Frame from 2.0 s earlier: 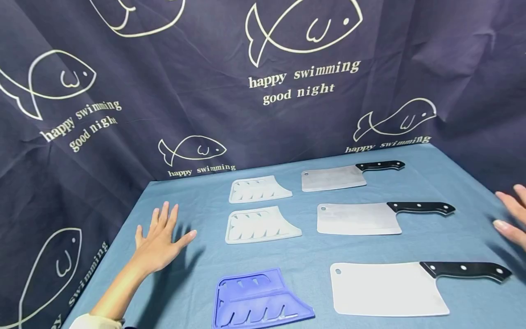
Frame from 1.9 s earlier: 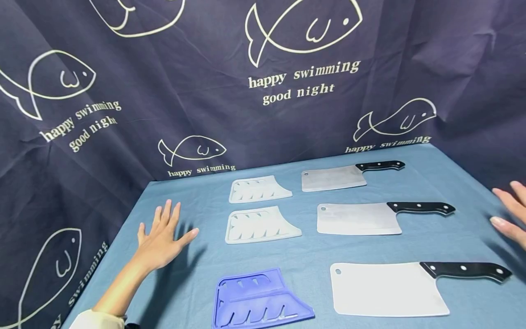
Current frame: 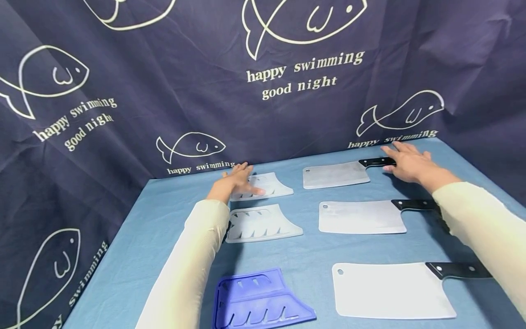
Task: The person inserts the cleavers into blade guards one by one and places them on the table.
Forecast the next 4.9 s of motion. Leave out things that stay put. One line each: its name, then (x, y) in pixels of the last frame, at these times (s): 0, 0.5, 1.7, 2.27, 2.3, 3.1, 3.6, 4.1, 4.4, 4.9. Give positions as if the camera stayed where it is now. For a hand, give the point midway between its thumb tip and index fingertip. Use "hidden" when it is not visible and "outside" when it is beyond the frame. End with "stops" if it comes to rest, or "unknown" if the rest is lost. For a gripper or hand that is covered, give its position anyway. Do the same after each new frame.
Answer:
black-handled steel cleaver: (348, 173) (348, 173) (349, 168) (360, 155) (360, 155) (370, 160) (371, 161) (366, 160) stops
white plastic blade guard: (261, 186) (261, 185) (261, 184) (261, 176) (261, 176) (257, 173) (258, 172) (262, 170) stops
right hand: (389, 156) (385, 158) (395, 158) (413, 141) (414, 141) (439, 148) (438, 150) (435, 146) stops

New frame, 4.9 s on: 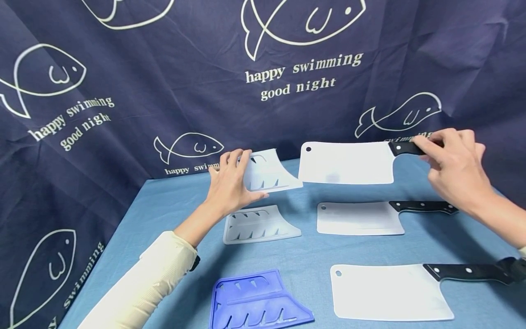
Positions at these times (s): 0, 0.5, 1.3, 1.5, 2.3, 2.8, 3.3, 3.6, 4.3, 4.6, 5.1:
black-handled steel cleaver: (363, 162) (363, 162) (357, 168) (349, 170) (331, 174) (328, 173) (314, 177) (306, 175) (309, 180) (310, 177) (308, 174)
white plastic blade guard: (261, 171) (262, 173) (265, 174) (268, 176) (272, 178) (271, 179) (288, 183) (291, 178) (295, 182) (296, 181) (295, 176)
left hand: (264, 173) (265, 173) (268, 175) (269, 176) (276, 178) (274, 178) (290, 182) (296, 178) (300, 183) (300, 181) (300, 177)
right hand: (432, 148) (430, 149) (421, 153) (412, 155) (394, 160) (390, 158) (373, 162) (362, 161) (366, 167) (365, 164) (360, 161)

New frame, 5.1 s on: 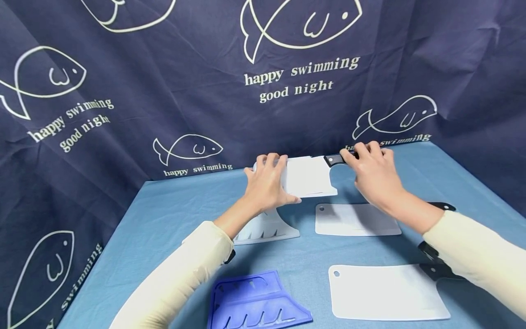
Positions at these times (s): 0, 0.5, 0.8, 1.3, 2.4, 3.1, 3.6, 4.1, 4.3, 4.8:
black-handled steel cleaver: (307, 175) (304, 176) (303, 181) (303, 184) (299, 187) stops
white plastic blade guard: (293, 177) (293, 178) (292, 182) (292, 187) stops
left hand: (299, 178) (298, 179) (297, 184) (297, 188) (284, 192) (271, 215) (266, 225) stops
right hand: (357, 162) (347, 164) (342, 168) (337, 174) (349, 173) (382, 186) (401, 200) (408, 207) (408, 208) (412, 204)

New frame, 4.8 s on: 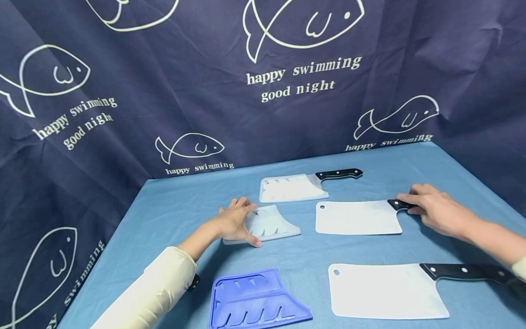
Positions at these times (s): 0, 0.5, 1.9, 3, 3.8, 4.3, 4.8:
black-handled steel cleaver: (372, 216) (373, 195) (373, 189) (368, 191) (367, 192) (370, 193) (366, 189)
white plastic blade guard: (260, 225) (260, 210) (262, 202) (267, 201) stops
left hand: (265, 225) (264, 212) (264, 205) (268, 204) stops
right hand: (413, 204) (421, 185) (423, 179) (419, 181) (418, 182) (425, 181) (421, 178)

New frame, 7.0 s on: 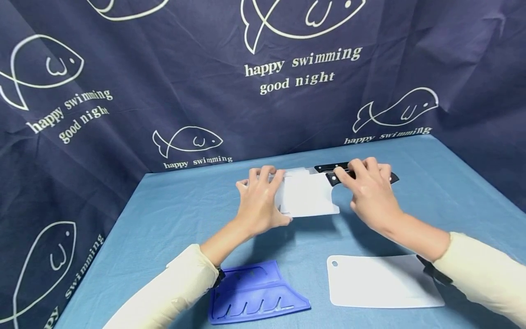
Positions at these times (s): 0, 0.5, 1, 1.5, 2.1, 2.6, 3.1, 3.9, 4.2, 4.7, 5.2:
black-handled steel cleaver: (307, 194) (306, 195) (307, 195) (306, 195) (305, 206) (305, 214) stops
white plastic blade guard: (293, 195) (292, 196) (292, 196) (293, 196) (293, 209) (293, 216) stops
left hand: (293, 197) (294, 197) (294, 198) (295, 197) (298, 212) (298, 219) (298, 219) (295, 218) (287, 226) (265, 248) (269, 282)
right hand: (356, 182) (354, 183) (353, 182) (352, 182) (343, 193) (339, 201) (339, 203) (343, 203) (357, 206) (399, 224) (424, 247)

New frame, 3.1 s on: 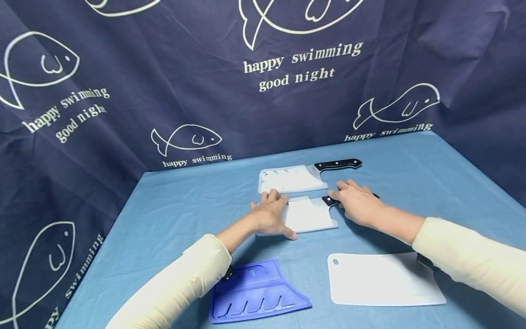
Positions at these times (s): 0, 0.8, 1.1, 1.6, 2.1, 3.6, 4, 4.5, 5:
black-handled steel cleaver: (401, 276) (401, 276) (401, 276) (401, 276) (401, 276) (403, 277) (405, 258) (402, 227) (400, 230)
blue plastic blade guard: (253, 291) (253, 291) (253, 291) (253, 291) (253, 291) (255, 291) (256, 276) (257, 242) (258, 242)
left hand: (298, 217) (295, 217) (287, 225) (265, 248) (269, 281) (263, 293) (262, 277) (262, 245) (262, 244)
right hand: (339, 201) (344, 201) (358, 204) (400, 222) (425, 245) (440, 255) (457, 248) (464, 213) (466, 217)

